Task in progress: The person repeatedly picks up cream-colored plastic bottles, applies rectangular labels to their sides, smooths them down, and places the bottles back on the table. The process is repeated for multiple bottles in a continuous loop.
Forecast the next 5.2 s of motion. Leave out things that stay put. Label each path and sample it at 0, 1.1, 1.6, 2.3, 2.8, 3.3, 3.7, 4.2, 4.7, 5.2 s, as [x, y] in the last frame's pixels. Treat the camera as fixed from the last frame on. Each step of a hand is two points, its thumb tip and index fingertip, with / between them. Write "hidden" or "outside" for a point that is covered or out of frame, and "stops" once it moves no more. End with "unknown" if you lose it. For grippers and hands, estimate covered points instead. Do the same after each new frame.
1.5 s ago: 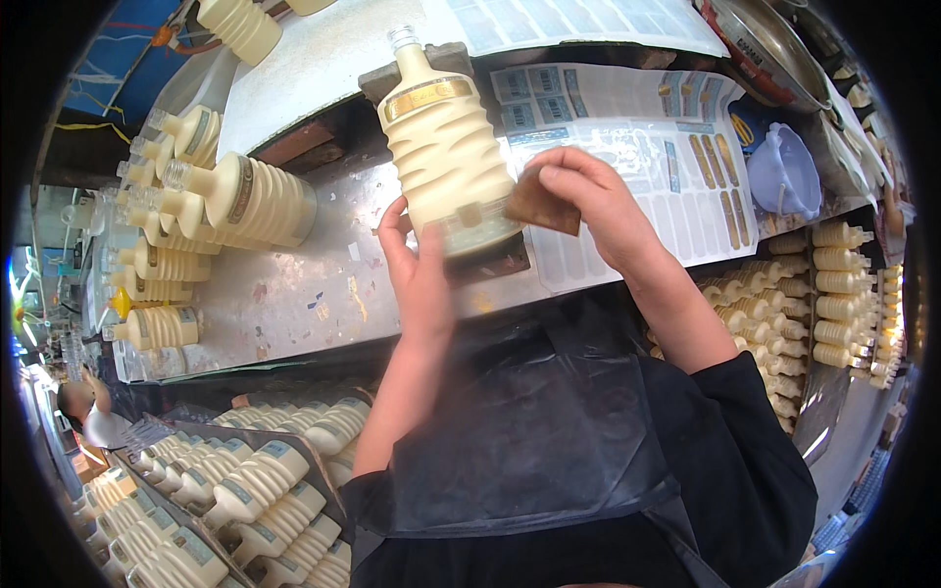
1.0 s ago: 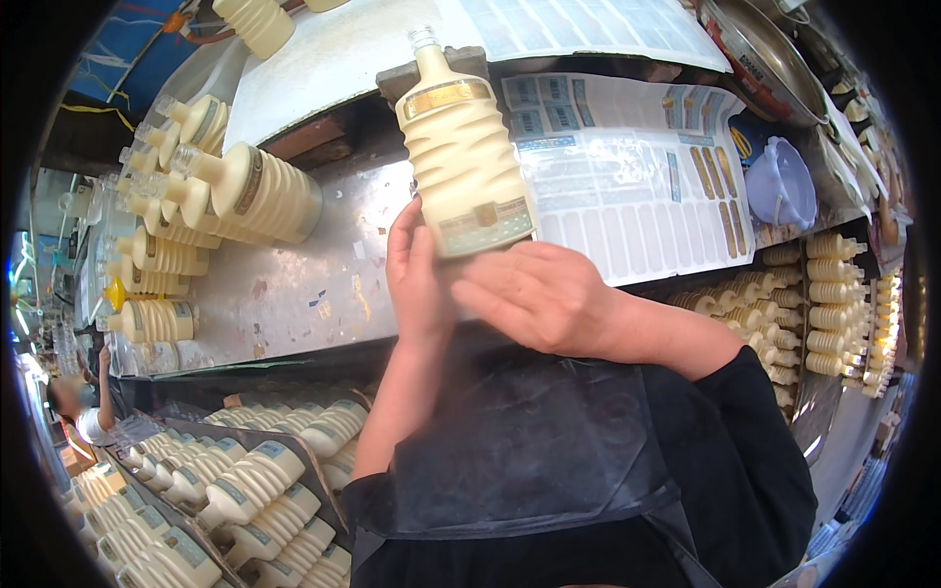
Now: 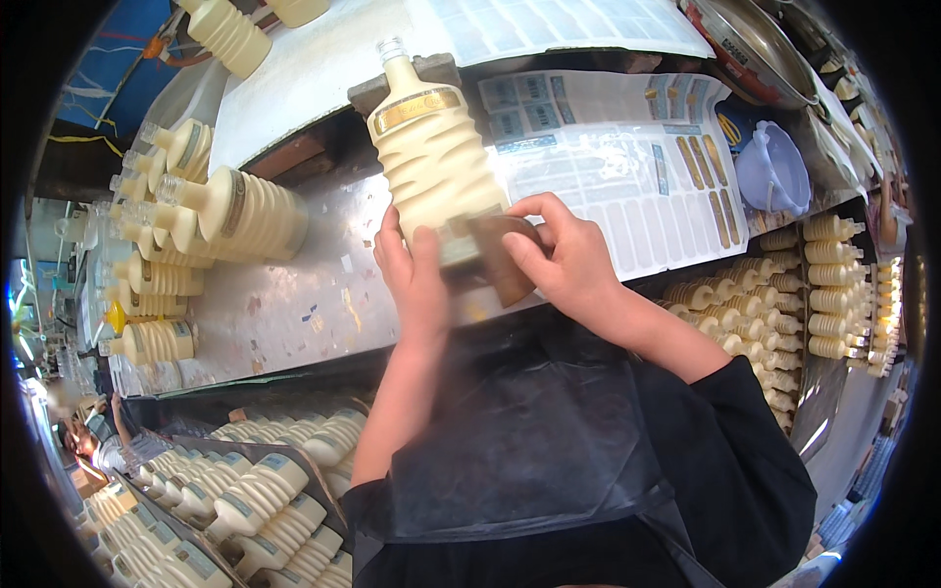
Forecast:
brown flat scraper: [506, 254] hidden hidden [506, 222] [498, 248] [527, 238] [528, 212] [480, 253] [488, 236] [496, 219]
left hand: [410, 231]/[398, 205] [470, 255]/[413, 212] [476, 252]/[423, 208] [473, 255]/[417, 211] [444, 230]/[396, 201] [421, 227]/[397, 203] [411, 233]/[394, 204] [408, 226]/[401, 199] [390, 225]/[406, 200] [389, 180]/[372, 154]
right hand: [519, 232]/[519, 213] [512, 262]/[491, 250] [500, 247]/[477, 218] [494, 225]/[493, 203] [511, 226]/[517, 205] [532, 217]/[531, 201] [534, 203]/[533, 179] [509, 262]/[504, 251] [439, 295]/[423, 278] [504, 216]/[514, 193]

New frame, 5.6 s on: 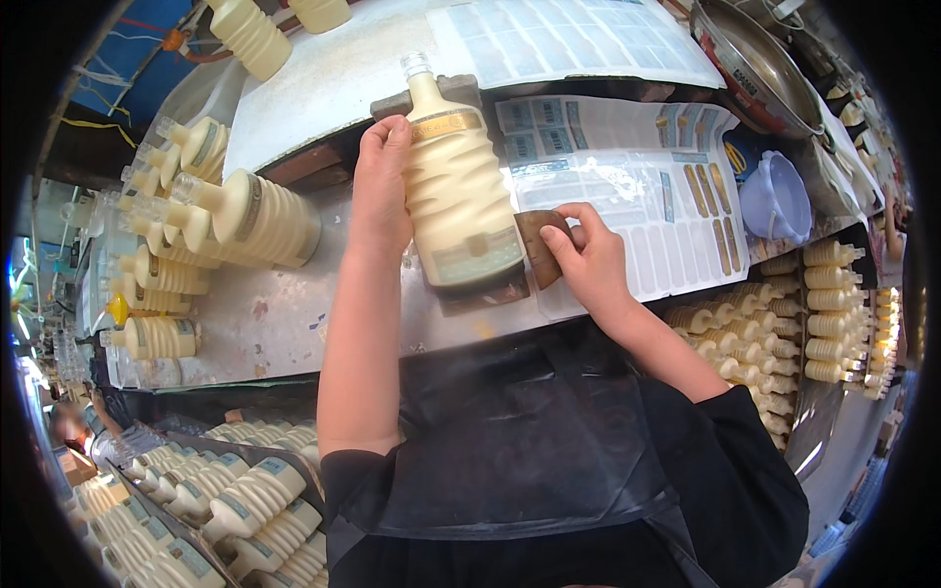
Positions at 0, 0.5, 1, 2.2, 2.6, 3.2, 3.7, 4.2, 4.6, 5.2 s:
cream ribbed bottle with gold label: [456, 188] [416, 219] [333, 258] [259, 217] stops
cream ribbed bottle: [249, 37] [249, 37] [249, 37] [257, 32] [251, 34] [383, 158] [450, 182] [443, 199] [439, 202] [427, 198]
brown flat scraper: [541, 244] [477, 284] [565, 214] [265, 7] [266, 7] [405, 20] [575, 255] [782, 119] [782, 112] [781, 97]
left hand: [401, 119]/[406, 117] [337, 160]/[345, 157] [225, 256]/[239, 244] [137, 346]/[124, 354] [150, 345]/[139, 337] [374, 223]/[377, 125] [467, 194]/[416, 170] [443, 219]/[395, 181] [438, 224]/[396, 182] [425, 221]/[388, 182]
right hand: [549, 232]/[556, 220] [506, 320]/[480, 315] [572, 195]/[556, 169] [225, 5]/outside outside [259, 19]/[266, 20] [535, 196]/[529, 187] [784, 89]/[783, 90] [758, 83]/[764, 99] [753, 52]/[751, 59]

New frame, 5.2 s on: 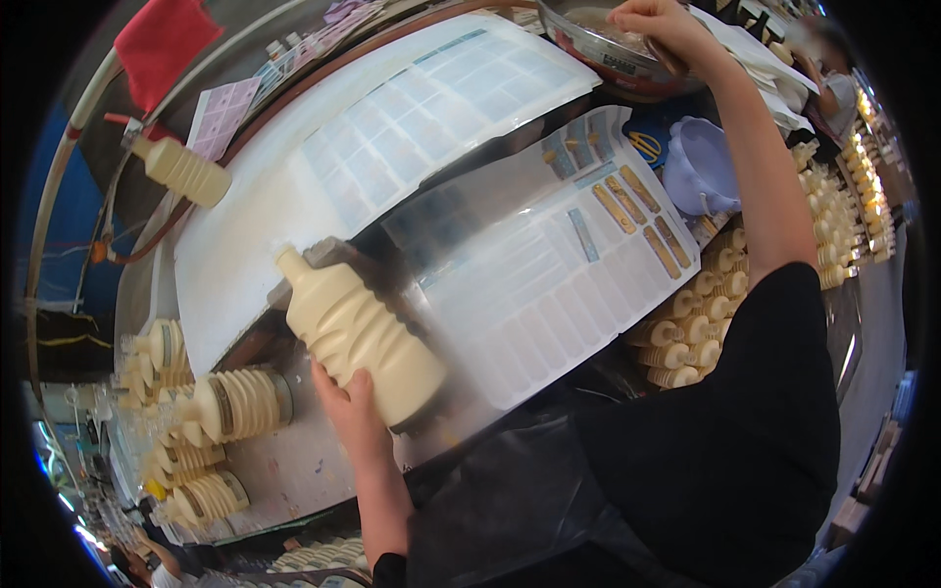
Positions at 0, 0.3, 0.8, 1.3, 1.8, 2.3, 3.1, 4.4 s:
brown flat scraper: [666, 57] [578, 224] [560, 290] [567, 321] [574, 359] [582, 404] [451, 352] [434, 313]
blue rectangular label strip: [469, 208] [472, 210] [475, 212] [521, 291] [550, 346] [523, 365] [324, 340] [331, 301]
left hand: [362, 370]/[322, 339] [368, 358]/[326, 328] [377, 361]/[334, 330] [401, 380]/[362, 364] [534, 376]/[532, 361] [521, 357]/[517, 348] [301, 365]/[297, 333] [309, 311]/[308, 296]
right hand: [615, 24]/[618, 32] [521, 186]/[519, 182] [535, 244]/[508, 221] [559, 349]/[542, 307] [573, 376]/[567, 359] [532, 354]/[524, 355] [365, 324]/[373, 319] [368, 268]/[380, 276]

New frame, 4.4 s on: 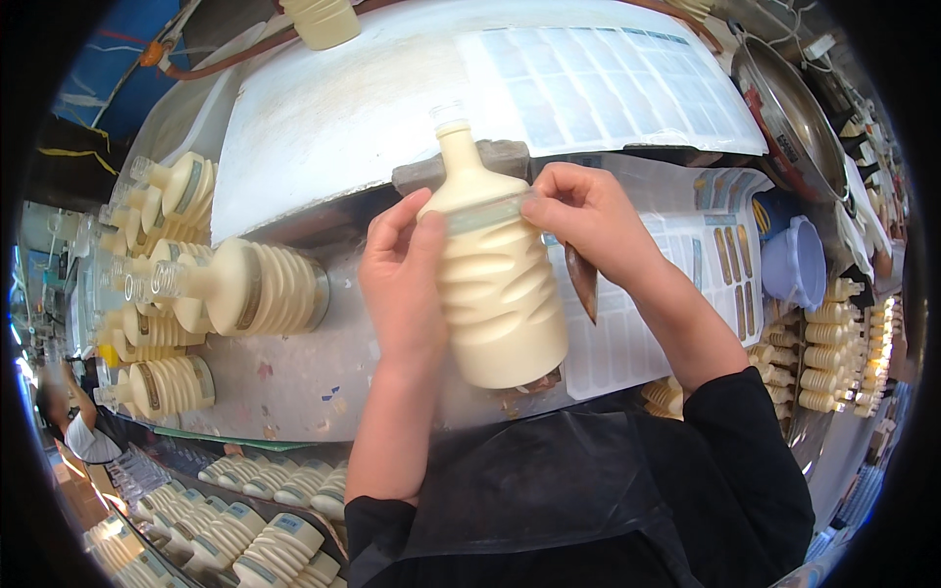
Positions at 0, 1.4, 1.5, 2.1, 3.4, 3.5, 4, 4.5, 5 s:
brown flat scraper: [582, 279] [575, 285] [575, 285] [581, 281] [602, 292] [600, 295] [585, 320] [565, 290] [560, 290]
blue rectangular label strip: [482, 215] [481, 216] [481, 216] [492, 214] [490, 212] [490, 212] [468, 218] stops
left hand: [432, 213]/[425, 195] [437, 221]/[425, 200] [436, 221]/[425, 200] [443, 221]/[435, 197] [504, 276]/[437, 222] [499, 276]/[435, 223] [468, 280]/[424, 227] [427, 229]/[409, 204] [429, 220]/[416, 203]
right hand: [530, 198]/[533, 212] [515, 200]/[521, 186] [514, 200]/[521, 186] [522, 197]/[525, 184] [552, 219]/[523, 207] [550, 221]/[522, 209] [538, 227]/[512, 204] [504, 202]/[503, 190] [499, 207]/[506, 192]

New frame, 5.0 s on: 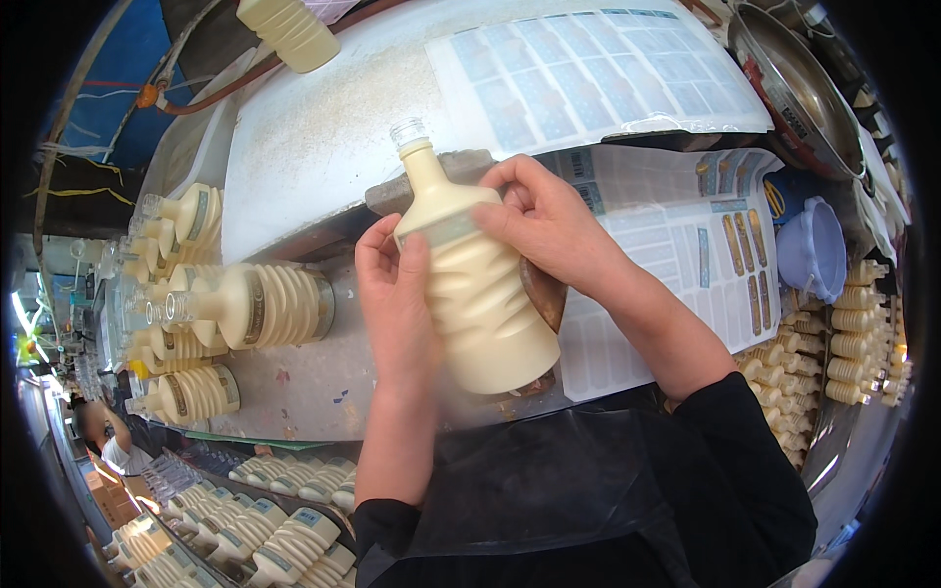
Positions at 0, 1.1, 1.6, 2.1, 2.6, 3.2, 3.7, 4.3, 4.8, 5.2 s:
brown flat scraper: [544, 294] [566, 221] [527, 218] [546, 275] [554, 277] [540, 183] [412, 267] [399, 170] [463, 146] [498, 157]
blue rectangular label strip: [444, 229] [452, 227] [457, 225] [451, 225] [457, 228] [465, 224] [480, 218] [466, 225] [454, 231] [464, 229]
left hand: [408, 235]/[399, 217] [413, 233]/[397, 215] [398, 231]/[408, 213] [381, 235]/[409, 215] [390, 226]/[415, 217] [404, 230]/[417, 218] [394, 237]/[422, 214] [412, 232]/[422, 213] [415, 239]/[419, 216] [412, 240]/[428, 217]
right hand: [473, 216]/[486, 198] [545, 151]/[519, 152] [533, 196]/[529, 168] [489, 195]/[490, 194] [490, 200]/[493, 195] [547, 179]/[536, 161] [447, 317]/[412, 295] [425, 169]/[415, 117] [469, 150]/[462, 101] [505, 160]/[502, 116]

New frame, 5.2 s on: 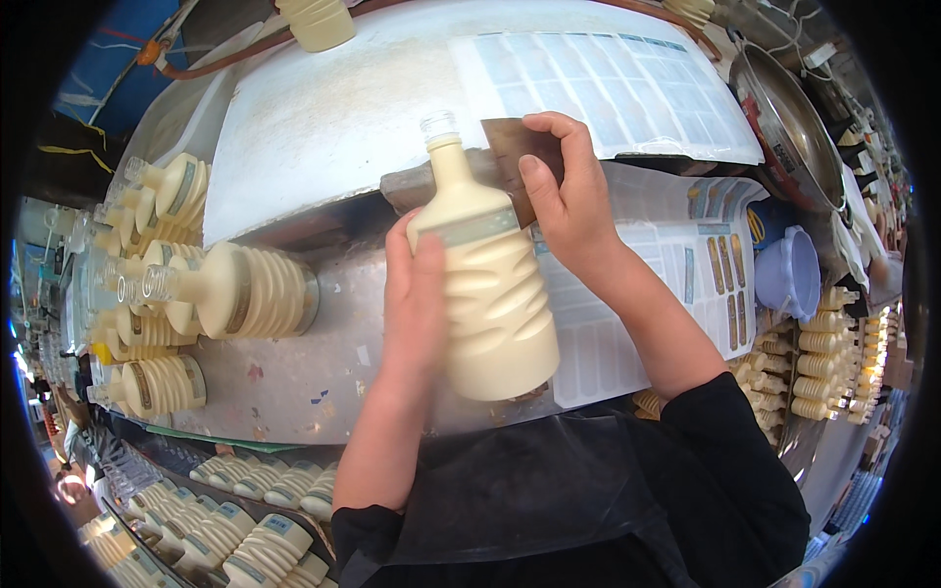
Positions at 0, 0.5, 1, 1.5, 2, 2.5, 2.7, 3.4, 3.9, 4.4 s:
brown flat scraper: [519, 159] [524, 153] [411, 157] [489, 161] [527, 146] [523, 207] [471, 227] [490, 205] [597, 221] [621, 162]
blue rectangular label strip: [472, 228] [467, 227] [473, 223] [479, 219] [461, 224] [462, 223] [446, 225] [449, 225] [453, 220] [457, 222]
left hand: [421, 233]/[434, 212] [482, 306]/[443, 241] [523, 291]/[447, 236] [454, 224]/[434, 210] [399, 226]/[443, 219] [482, 296]/[419, 223] [485, 299]/[413, 233] [476, 299]/[414, 229] [465, 301]/[403, 242] [469, 305]/[408, 243]
right hand: [526, 162]/[527, 120] [528, 155]/[531, 115] [429, 183]/[421, 139] [498, 161]/[492, 117] [532, 157]/[538, 111] [536, 207]/[532, 172] [502, 257]/[490, 236] [514, 208]/[512, 184] [554, 163]/[568, 154] [614, 93]/[614, 99]

